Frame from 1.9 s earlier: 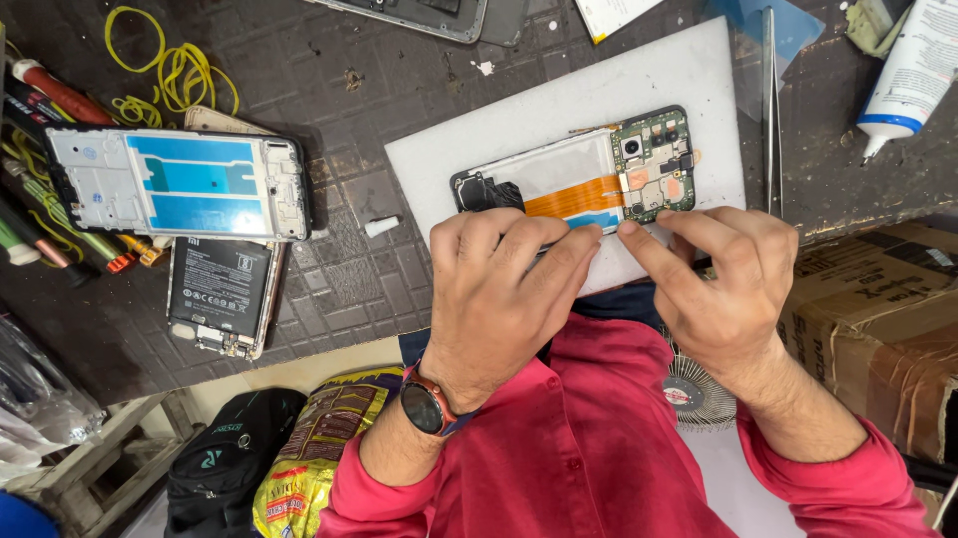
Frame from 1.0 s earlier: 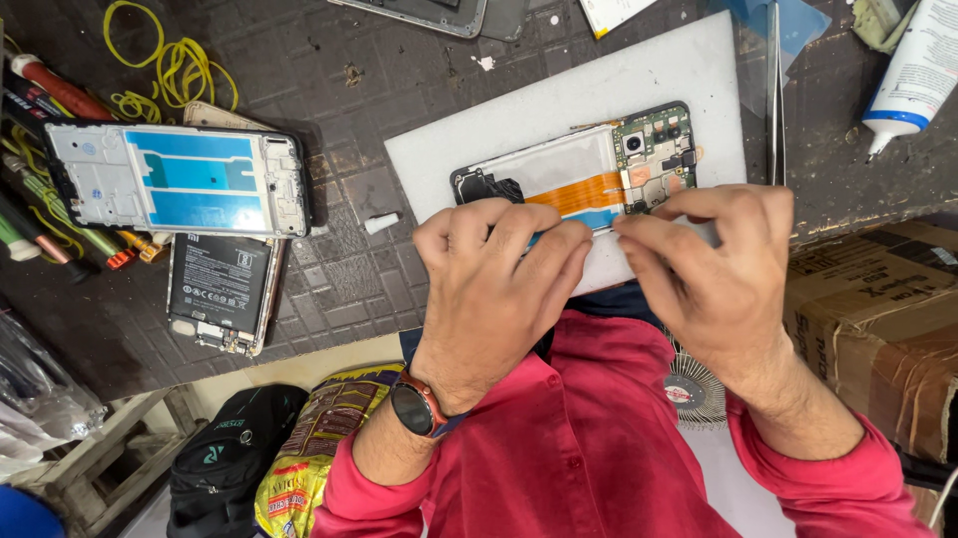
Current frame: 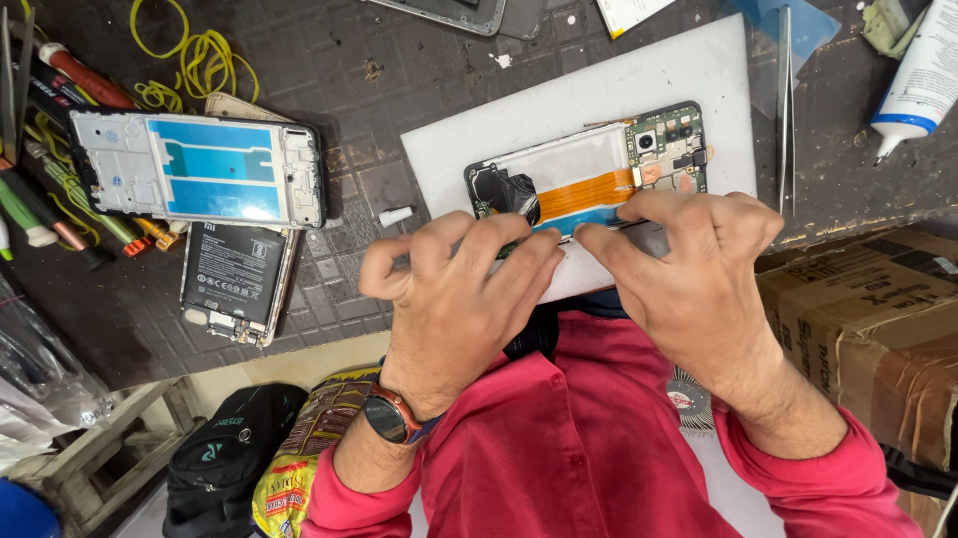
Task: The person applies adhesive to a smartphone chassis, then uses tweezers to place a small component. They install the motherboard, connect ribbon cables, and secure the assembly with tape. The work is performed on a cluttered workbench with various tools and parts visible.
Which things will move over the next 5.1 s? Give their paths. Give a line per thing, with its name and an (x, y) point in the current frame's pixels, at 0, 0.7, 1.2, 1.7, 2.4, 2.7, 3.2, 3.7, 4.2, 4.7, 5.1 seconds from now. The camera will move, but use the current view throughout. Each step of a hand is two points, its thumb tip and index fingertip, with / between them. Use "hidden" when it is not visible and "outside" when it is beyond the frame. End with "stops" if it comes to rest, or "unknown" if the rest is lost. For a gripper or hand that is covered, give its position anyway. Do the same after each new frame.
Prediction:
open smartphone with green motherboard and orange ribbon cable: (587, 178) (588, 176) (586, 178) (585, 174) (592, 180) (596, 180) (604, 188) (656, 191) (616, 216) (590, 211) (588, 212)
narrow blue adhesive backing strip: (578, 221) (578, 221) (578, 221) (578, 221) (578, 221) (578, 221) (578, 221) (578, 221) (578, 221) (617, 244) (613, 232)
left hand: (545, 255)/(547, 243) (549, 249)/(524, 244) (543, 253)/(519, 246) (545, 251)/(525, 243) (602, 247)/(589, 109) (598, 238)/(584, 128) (620, 210)/(580, 148) (647, 203)/(627, 191) (602, 211)/(644, 161) (588, 175)/(625, 117) (545, 146)/(620, 117)
right hand: (610, 244)/(583, 234) (609, 229)/(579, 225) (599, 233)/(578, 223) (589, 234)/(580, 229) (653, 222)/(729, 192) (658, 220)/(723, 177) (678, 205)/(726, 168) (693, 221)/(765, 178) (666, 224)/(717, 203) (640, 209)/(643, 195) (639, 213)/(636, 189)

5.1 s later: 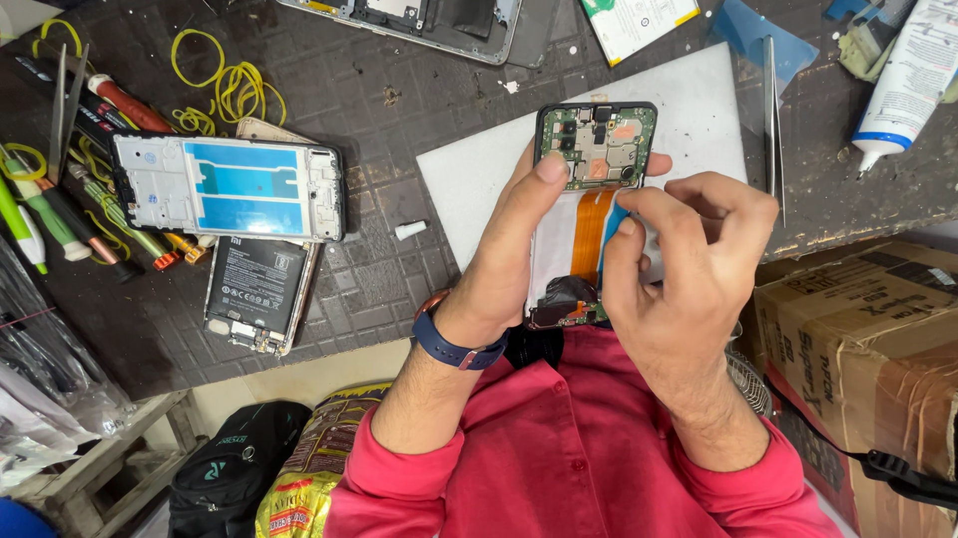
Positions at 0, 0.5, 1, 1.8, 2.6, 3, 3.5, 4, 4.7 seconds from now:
left hand: (548, 158)/(615, 135) (559, 162)/(615, 131) (588, 178)/(611, 132) (595, 219)/(615, 148) (610, 223)/(619, 148) stops
right hand: (635, 222)/(631, 198) (633, 222)/(632, 198) (635, 217)/(633, 197) (634, 224)/(649, 209) (630, 230)/(643, 206) (641, 223)/(654, 209) (638, 225)/(641, 204) (626, 233)/(640, 223) (639, 227)/(647, 214)

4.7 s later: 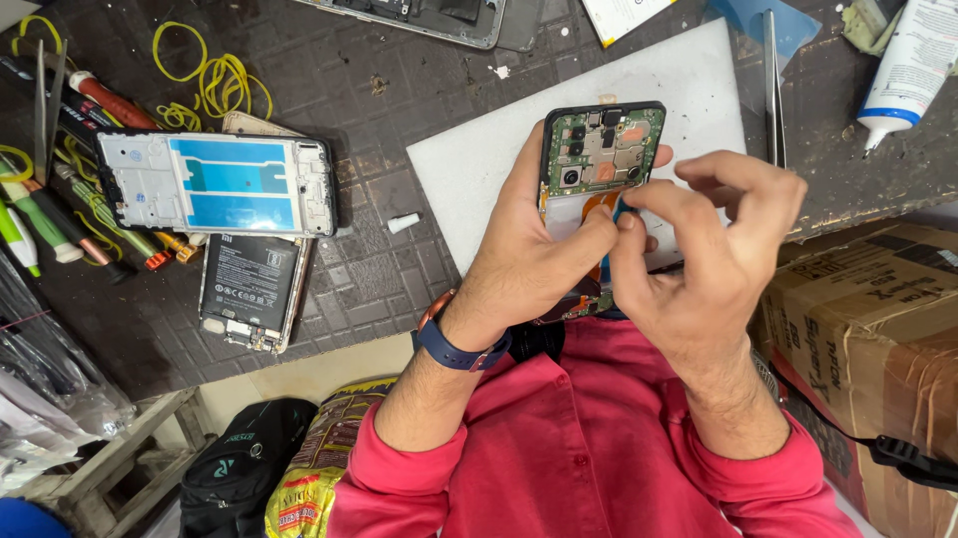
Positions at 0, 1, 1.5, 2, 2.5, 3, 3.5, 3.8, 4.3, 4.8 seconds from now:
open smartphone with green motherboard and orange ribbon cable: (594, 208) (599, 208) (597, 213) (579, 210) (575, 210) (573, 210) (570, 214) (575, 212) (593, 229) (661, 185)
narrow blue adhesive backing strip: (615, 218) (624, 210) (610, 248) (613, 250) (629, 290) (662, 336) (764, 173) (868, 65) stops
left hand: (609, 211)/(611, 136) (608, 206)/(614, 144) (601, 201)/(611, 140) (593, 192)/(603, 125) (586, 182)/(606, 121) (581, 179)/(606, 122) (571, 177)/(603, 113) (565, 174)/(605, 117) (543, 154)/(626, 160) (579, 237)/(571, 183)
right hand: (635, 216)/(642, 203) (625, 212)/(644, 191) (631, 197)/(645, 190) (647, 245)/(646, 240) (657, 313)/(663, 325) (706, 357)/(719, 373) (837, 198)/(850, 184) (875, 145)/(891, 117) (653, 155)/(651, 120) (773, 145)/(779, 117)

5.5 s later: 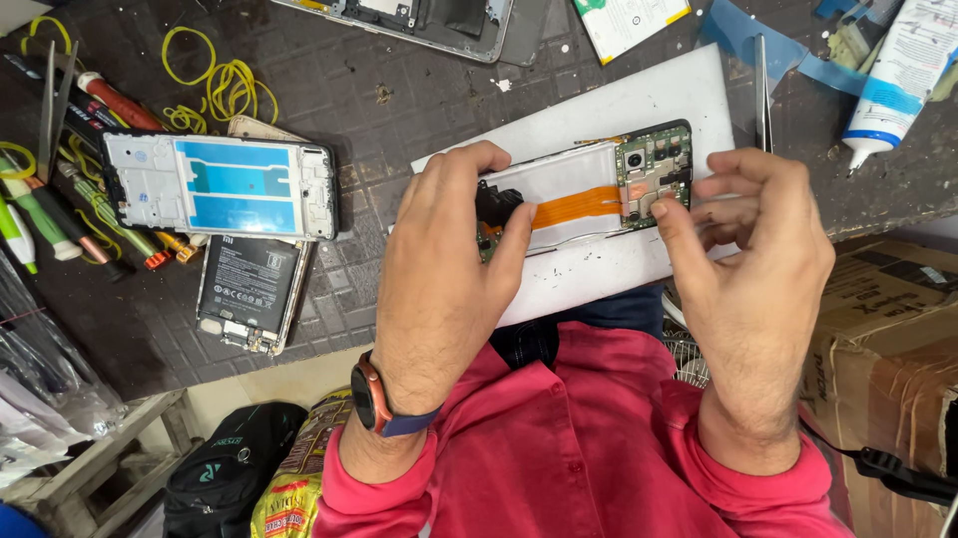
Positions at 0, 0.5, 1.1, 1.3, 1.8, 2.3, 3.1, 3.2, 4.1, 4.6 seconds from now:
left hand: (526, 210)/(497, 156) (542, 220)/(514, 167) (606, 239)/(608, 199) (606, 240)/(609, 200) (603, 242)/(606, 196) (600, 242)/(608, 205) (594, 242)/(603, 213) (595, 242)/(602, 217) (597, 240)/(597, 197) (599, 242)/(609, 203)
right hand: (660, 204)/(721, 166) (663, 209)/(684, 194) (641, 240)/(626, 211) (640, 241)/(623, 216) (644, 234)/(630, 214) (650, 235)/(643, 210) (652, 242)/(626, 213) (652, 245)/(623, 210) (653, 257)/(627, 209) (657, 259)/(633, 216)

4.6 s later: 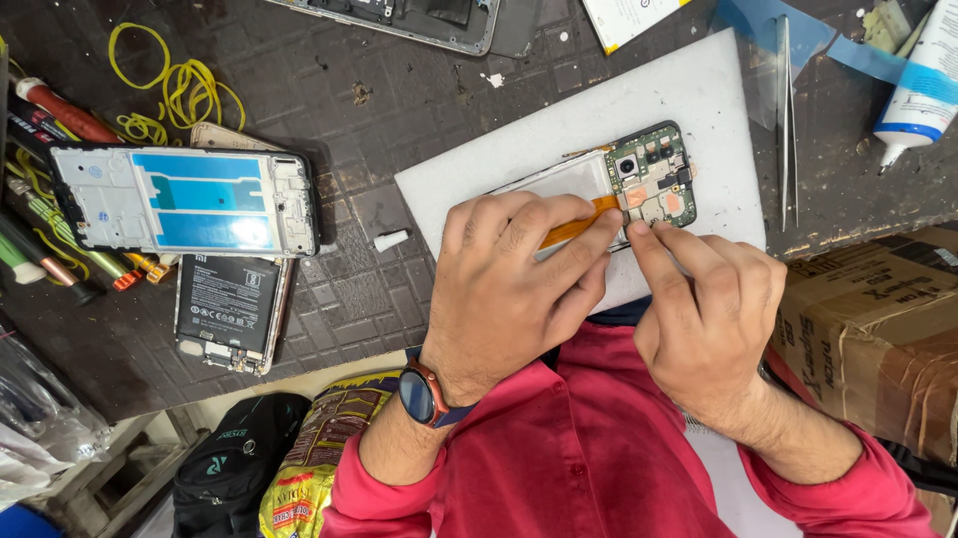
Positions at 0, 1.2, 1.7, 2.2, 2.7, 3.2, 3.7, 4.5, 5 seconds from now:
left hand: (603, 261)/(614, 221) (597, 255)/(611, 201) (596, 256)/(601, 196) (598, 258)/(599, 187) (591, 252)/(596, 189) (599, 241)/(606, 184) (600, 241)/(613, 176) (596, 241)/(601, 184) (594, 242)/(597, 185)
right hand: (665, 270)/(640, 226) (646, 278)/(638, 222) (671, 258)/(629, 191) (660, 261)/(631, 200) (612, 220)/(632, 207) (620, 227)/(642, 194) (616, 241)/(631, 202) (626, 235)/(622, 204) (636, 245)/(620, 195)

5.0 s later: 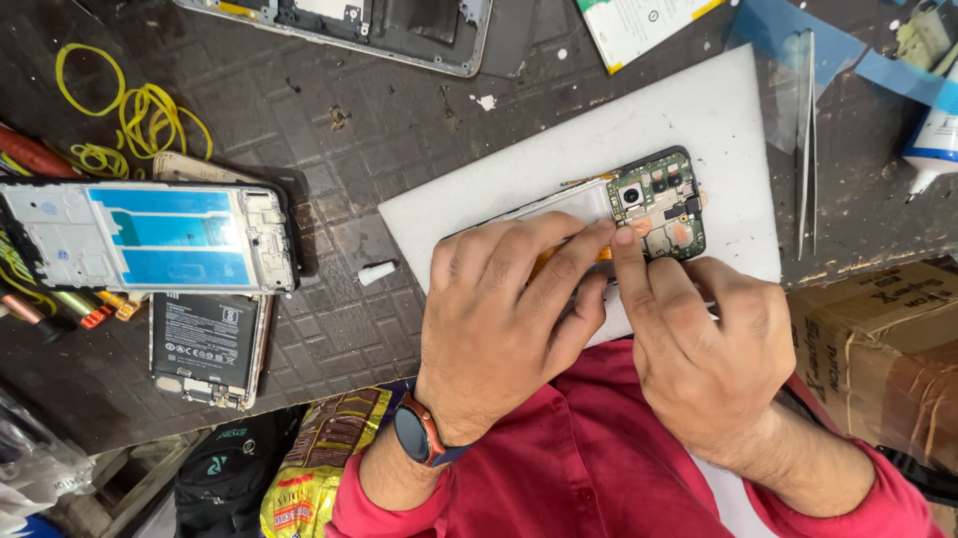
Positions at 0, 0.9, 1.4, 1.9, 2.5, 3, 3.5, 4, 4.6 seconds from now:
left hand: (596, 284)/(600, 228) (596, 288)/(617, 227) (592, 285)/(624, 222) (598, 282)/(612, 225) (599, 281)/(598, 229) (599, 283)/(603, 224) (597, 283)/(609, 223) stops
right hand: (641, 283)/(625, 234) (652, 291)/(653, 251) (630, 308)/(630, 270) (622, 315)/(622, 276) (613, 316)/(628, 274) (609, 318)/(638, 265) (610, 317)/(635, 255) (628, 298)/(637, 244) (613, 317)/(639, 261)

